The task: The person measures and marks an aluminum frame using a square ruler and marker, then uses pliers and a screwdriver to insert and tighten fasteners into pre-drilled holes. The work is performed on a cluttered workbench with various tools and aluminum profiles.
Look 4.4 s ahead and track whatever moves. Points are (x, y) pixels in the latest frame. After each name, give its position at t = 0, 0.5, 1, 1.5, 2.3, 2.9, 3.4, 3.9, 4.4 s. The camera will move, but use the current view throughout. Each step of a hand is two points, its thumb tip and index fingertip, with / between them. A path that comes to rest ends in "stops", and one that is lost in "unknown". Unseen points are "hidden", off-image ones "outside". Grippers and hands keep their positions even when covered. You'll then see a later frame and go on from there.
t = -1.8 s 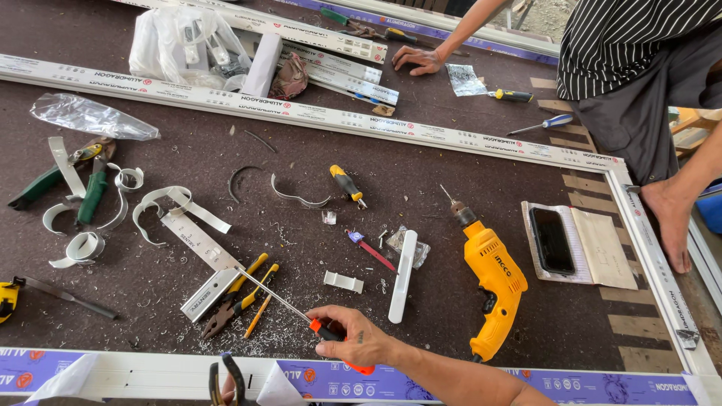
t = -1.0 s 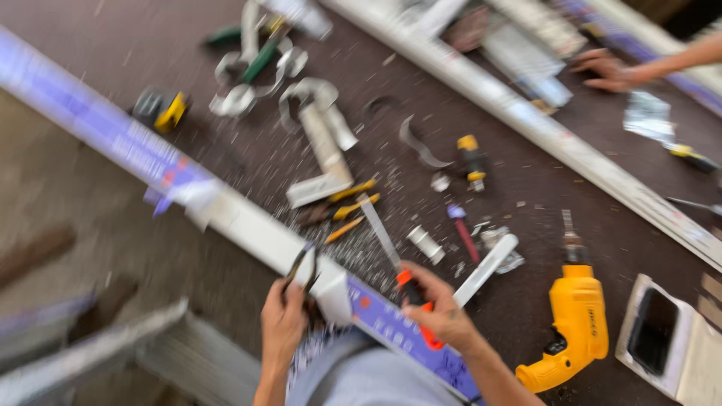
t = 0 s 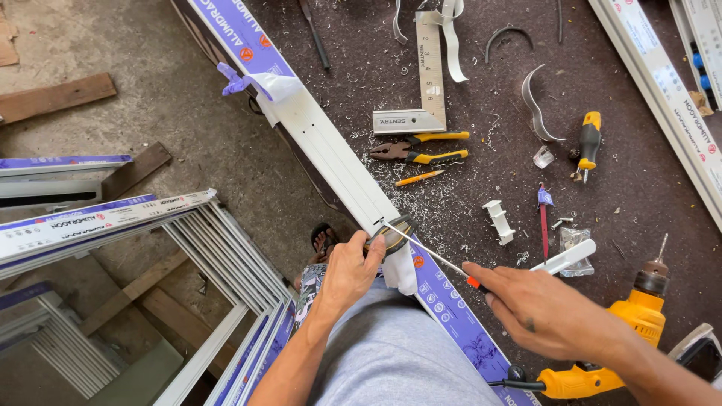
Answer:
orange and black screwdriver: (472, 282) (467, 265) (450, 287) (448, 287) (454, 288) (458, 286) (445, 292) (440, 284) (452, 274)
left hand: (382, 237)/(369, 253) (384, 235)/(370, 253) (383, 236)/(371, 249) (384, 236)/(372, 251) (389, 232)/(375, 249) (386, 233)/(372, 252) (384, 232)/(369, 252) (384, 232)/(374, 238) (384, 232)/(370, 247)
right hand: (489, 304)/(466, 262) (479, 283)/(455, 247) (464, 309)/(441, 266) (458, 313)/(439, 272) (465, 318)/(435, 266) (465, 307)/(440, 264) (451, 309)/(430, 266) (444, 303)/(429, 266) (464, 296)/(440, 259)

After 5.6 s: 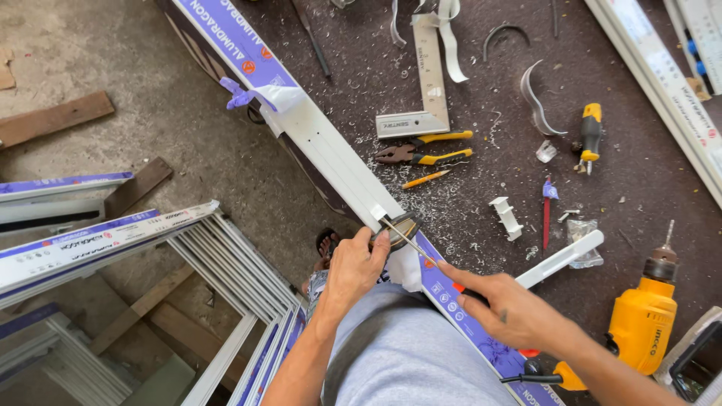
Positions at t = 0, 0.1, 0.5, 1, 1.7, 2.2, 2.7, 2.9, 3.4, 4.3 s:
orange and black screwdriver: (456, 285) (459, 279) (440, 287) (443, 289) (435, 285) (448, 264) (448, 274) (438, 277) (454, 264) (452, 269)
black-handled pliers: (389, 233) (389, 233) (388, 233) (386, 234) (383, 227) (382, 225) (383, 224) (381, 224) (381, 223) (375, 219)
left hand: (385, 233)/(370, 251) (383, 233)/(368, 250) (380, 236)/(367, 251) (379, 232)/(367, 249) (377, 228)/(365, 246) (376, 224)/(364, 241) (376, 223)/(364, 244) (375, 223)/(363, 244) (370, 222)/(362, 239) (368, 225)/(359, 230)
right hand: (461, 300)/(438, 261) (465, 296)/(437, 256) (442, 304)/(425, 264) (444, 300)/(426, 263) (439, 297)/(424, 261) (454, 276)/(428, 240) (453, 288)/(431, 249) (450, 296)/(430, 258) (459, 277)/(429, 243) (458, 284)/(430, 258)

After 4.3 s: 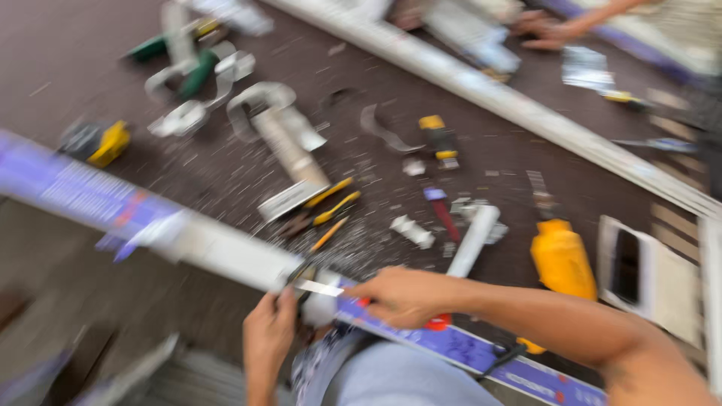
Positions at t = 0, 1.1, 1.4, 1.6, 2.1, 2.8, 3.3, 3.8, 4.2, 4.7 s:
orange and black screwdriver: (363, 300) (345, 298) (358, 294) (344, 284) (342, 299) (338, 294) (331, 297) (327, 300) (333, 279) (331, 277)
black-handled pliers: (293, 282) (288, 279) (283, 272) (281, 269) (276, 271) (271, 273) (270, 267) (267, 268) (265, 266) (260, 265)
left hand: (287, 290)/(284, 298) (280, 280)/(280, 290) (278, 277)/(277, 285) (269, 278)/(268, 289) (266, 277)/(266, 288) (260, 275)/(262, 289) (258, 272)/(258, 284) (255, 272)/(257, 282) (253, 271)/(256, 278) (250, 268)/(254, 279)
right hand: (372, 311)/(343, 298) (368, 317)/(339, 291) (367, 306)/(337, 282) (357, 293)/(322, 273) (348, 307)/(320, 282) (347, 301)/(320, 277) (336, 309)/(309, 281) (336, 312)/(308, 284) (342, 289)/(313, 267) (336, 288)/(306, 267)

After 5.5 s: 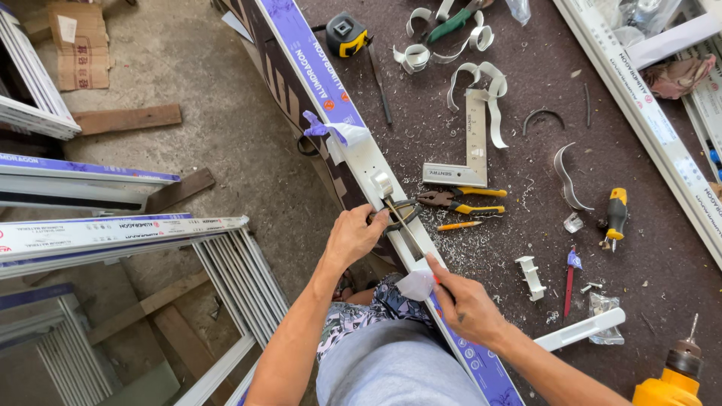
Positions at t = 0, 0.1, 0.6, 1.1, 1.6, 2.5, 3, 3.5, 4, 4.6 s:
orange and black screwdriver: (434, 274) (442, 275) (436, 275) (442, 266) (442, 262) (442, 252) (439, 260) (437, 267) (431, 263) (430, 263)
black-handled pliers: (394, 214) (395, 215) (393, 213) (392, 213) (392, 211) (385, 206) (383, 206) (385, 208) (384, 202) (384, 201)
left hand: (386, 212)/(378, 223) (385, 212)/(377, 222) (386, 211)/(378, 219) (384, 209)/(374, 222) (383, 207)/(372, 219) (377, 201)/(369, 212) (377, 202)/(368, 213) (377, 202)/(369, 212) stops
right hand: (436, 284)/(427, 246) (441, 285)/(429, 246) (436, 284)/(427, 246) (444, 276)/(429, 242) (446, 274)/(432, 240) (445, 262)/(428, 228) (443, 271)/(425, 237) (438, 277)/(423, 240) (432, 271)/(420, 236) (432, 273)/(422, 237)

